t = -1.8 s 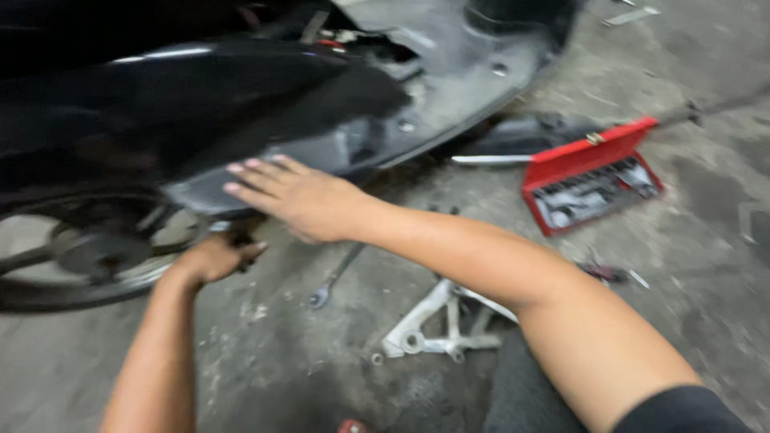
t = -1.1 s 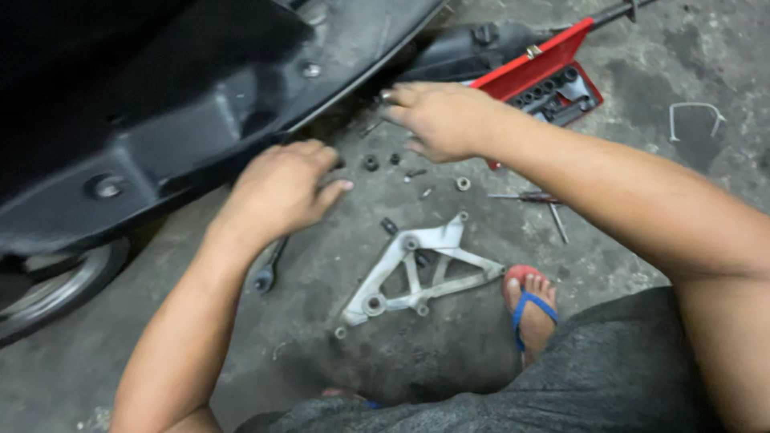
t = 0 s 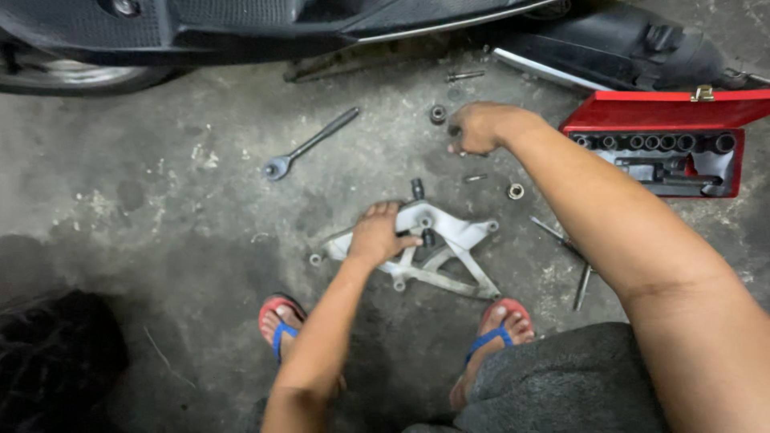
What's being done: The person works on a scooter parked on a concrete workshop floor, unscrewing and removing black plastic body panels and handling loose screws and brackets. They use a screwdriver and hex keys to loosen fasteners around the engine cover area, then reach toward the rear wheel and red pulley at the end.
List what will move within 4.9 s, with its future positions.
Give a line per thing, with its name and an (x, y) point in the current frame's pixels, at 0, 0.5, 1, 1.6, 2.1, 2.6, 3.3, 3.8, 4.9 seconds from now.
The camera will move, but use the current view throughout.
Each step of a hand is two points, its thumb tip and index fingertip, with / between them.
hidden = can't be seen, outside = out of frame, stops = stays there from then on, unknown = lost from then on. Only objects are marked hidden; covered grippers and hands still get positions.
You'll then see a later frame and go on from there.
silver triangular metal bracket: (415, 250) (471, 223) (447, 223) stops
left hand: (423, 239)/(401, 201) (466, 208)/(440, 183) (404, 212)/(394, 191) (299, 185)/(276, 163) (182, 58)/(178, 73) (260, 129)/(258, 111) (403, 212)/(400, 178) (441, 227)/(438, 193) (256, 236)/(231, 193)
right hand: (442, 158)/(443, 138) (473, 138)/(477, 118) (452, 144)/(454, 133) (371, 155)/(373, 131) (327, 132)/(324, 99) (279, 89)/(281, 66) (615, 156)/(615, 140) (618, 234)/(623, 224) (309, 304)/(319, 245)

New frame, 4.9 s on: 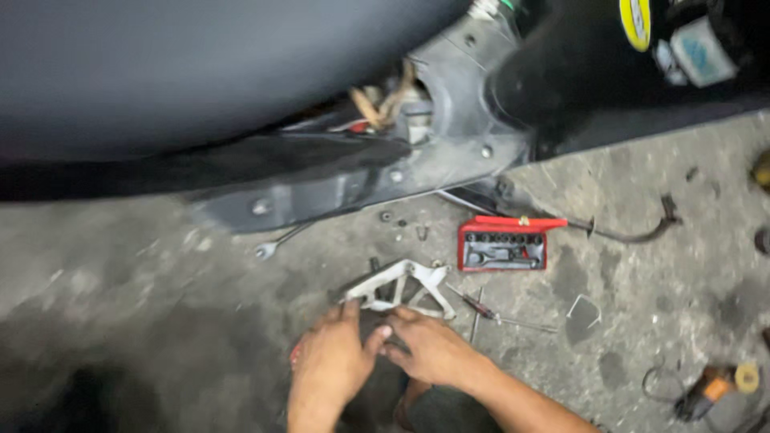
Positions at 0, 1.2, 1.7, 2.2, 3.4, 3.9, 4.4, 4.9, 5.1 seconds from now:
left hand: (382, 329)/(351, 307) outside outside outside outside outside outside outside outside
right hand: (387, 353)/(384, 326) outside outside outside outside outside outside outside outside

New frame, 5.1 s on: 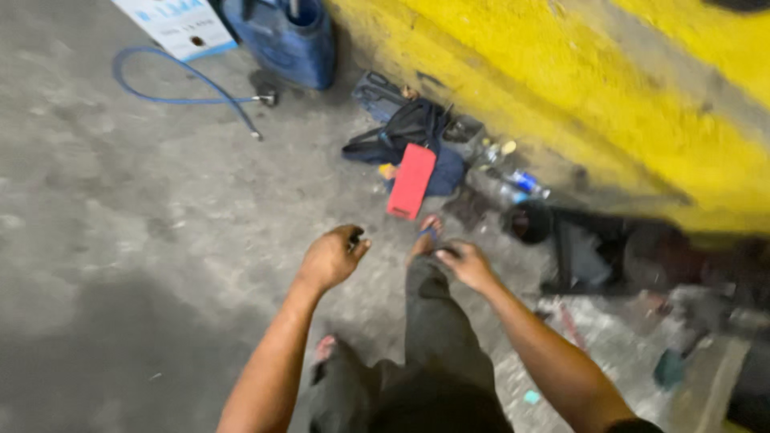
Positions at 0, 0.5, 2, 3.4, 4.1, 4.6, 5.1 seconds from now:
flat red plastic case: (410, 182) (401, 188) (409, 225) (394, 214) stops
dark navy backpack: (405, 144) (405, 144) (392, 148) (345, 144) hidden hidden hidden
pair of metal T-handle wrenches: hidden hidden hidden (298, 216) outside outside outside
left hand: (365, 249)/(357, 239) (398, 179)/(393, 178) (399, 179)/(398, 174) (284, 214)/(292, 216) (5, 370)/(46, 361) outside/(75, 429) outside
right hand: (440, 254)/(442, 252) (407, 173)/(405, 170) (434, 138)/(427, 137) (320, 213)/(307, 191) (40, 256)/(49, 239) outside outside

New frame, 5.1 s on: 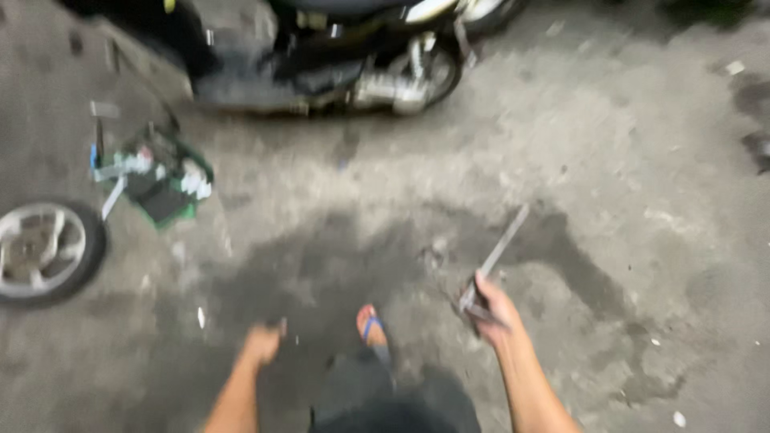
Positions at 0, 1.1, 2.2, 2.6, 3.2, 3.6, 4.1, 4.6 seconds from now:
pair of metal T-handle wrenches: (491, 265) (367, 145) (350, 162) (329, 171) (338, 149) stops
blue and black handled screwdriver: (96, 153) (96, 153) (96, 153) (96, 153) hidden hidden (257, 179) (307, 157)
left hand: (294, 312)/(274, 315) (369, 146)/(351, 153) (163, 183)/(158, 191) (144, 169)/(134, 175) unknown
right hand: (478, 270)/(472, 277) (354, 132)/(349, 138) (326, 160)/(327, 160) (298, 151)/(301, 147) (283, 163)/(286, 159) (250, 167)/(251, 164) (253, 171)/(255, 166) (299, 162)/(300, 165)

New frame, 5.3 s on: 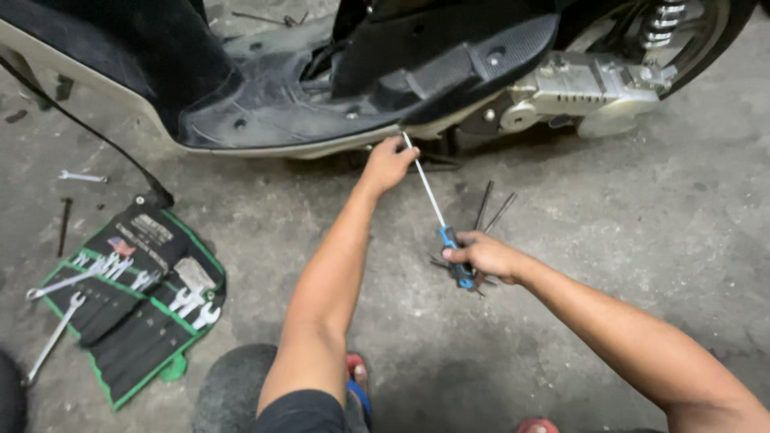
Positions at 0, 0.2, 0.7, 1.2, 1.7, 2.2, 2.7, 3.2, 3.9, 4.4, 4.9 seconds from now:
blue and black handled screwdriver: (444, 229) (443, 228) (441, 227) (424, 220) (412, 224) (412, 216) (417, 223) (398, 230) (423, 253) (467, 271) (472, 272)
left hand: (426, 143)/(416, 139) (424, 139)/(419, 131) (425, 138)/(426, 129) (425, 137)/(421, 146) (417, 129)/(427, 135) (412, 131)/(426, 139) (418, 138)/(421, 143) (406, 139)/(414, 138) (397, 131)/(405, 133) stops
right hand: (442, 254)/(446, 259) (442, 250)/(446, 256) (445, 252)/(445, 259) (430, 234)/(403, 241) (409, 233)/(403, 239) (409, 217)/(403, 205) (405, 218)/(396, 205) (399, 237)/(395, 236) (413, 282)/(430, 254) (455, 295)/(467, 274) (462, 294)/(471, 279)

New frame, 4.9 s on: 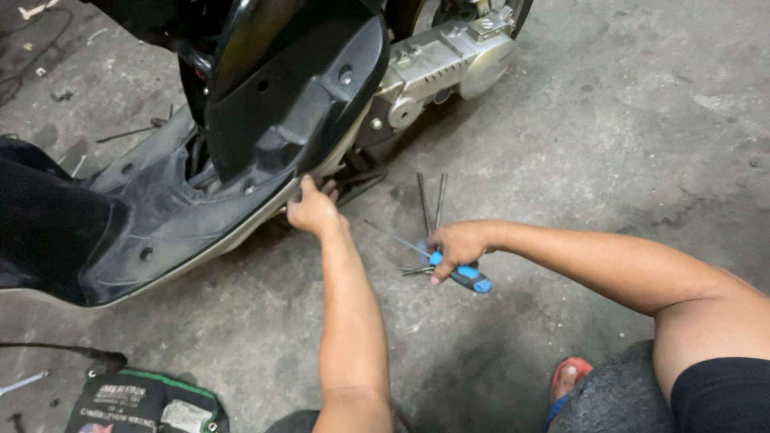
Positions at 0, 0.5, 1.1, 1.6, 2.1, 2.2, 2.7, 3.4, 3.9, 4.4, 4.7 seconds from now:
blue and black handled screwdriver: (434, 259) (441, 251) (440, 250) (446, 247) (443, 249) (443, 249) (444, 251) (445, 251) (449, 252) (455, 248) (461, 249)
left hand: (303, 171)/(308, 172) (304, 169)/(311, 170) (299, 168)/(310, 166) (291, 169)/(307, 164) (294, 170)/(310, 169) (297, 170)/(308, 168) (296, 172)/(306, 170) (295, 171)/(306, 172) (289, 173)/(308, 175) (287, 171)/(306, 177) (296, 180)/(315, 173)
right hand: (435, 285)/(438, 266) (439, 277)/(443, 263) (439, 275)/(443, 258) (443, 272)/(449, 255) (441, 274)/(447, 260) (441, 275)/(446, 259) (441, 275)/(447, 261) (443, 277)/(448, 262) (448, 276)/(455, 262) (454, 273)/(458, 259) (458, 270)/(466, 260)

